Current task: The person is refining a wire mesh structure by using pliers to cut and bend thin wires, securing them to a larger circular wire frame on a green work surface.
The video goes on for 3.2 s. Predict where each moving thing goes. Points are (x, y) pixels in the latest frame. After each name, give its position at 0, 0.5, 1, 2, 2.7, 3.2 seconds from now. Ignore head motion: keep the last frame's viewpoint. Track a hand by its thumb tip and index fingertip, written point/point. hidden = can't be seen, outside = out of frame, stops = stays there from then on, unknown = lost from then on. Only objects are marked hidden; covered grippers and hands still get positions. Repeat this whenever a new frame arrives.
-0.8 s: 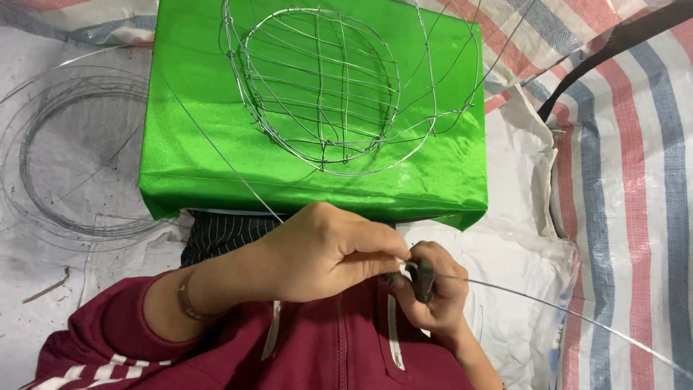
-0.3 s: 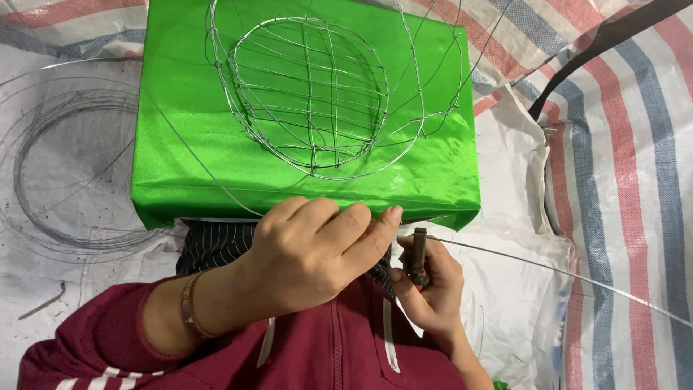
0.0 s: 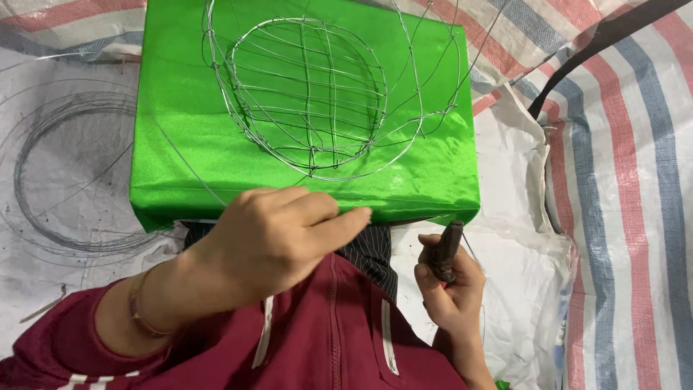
red-handled pliers: (446, 256) (426, 250) (438, 217) (452, 175) (456, 156) (456, 156)
thin silver wire length: (479, 265) (477, 302) (480, 291) (475, 151) (574, 91) (647, 137)
left hand: (336, 218)/(360, 213) (60, 318)/(133, 259) (386, 300)/(383, 268) (381, 185)/(391, 193) (387, 206)/(393, 207) (356, 234)/(359, 239)
right hand: (421, 265)/(423, 241) (416, 259)/(424, 243) (359, 275)/(355, 251) (446, 191)/(457, 184) (546, 129)/(513, 108) outside

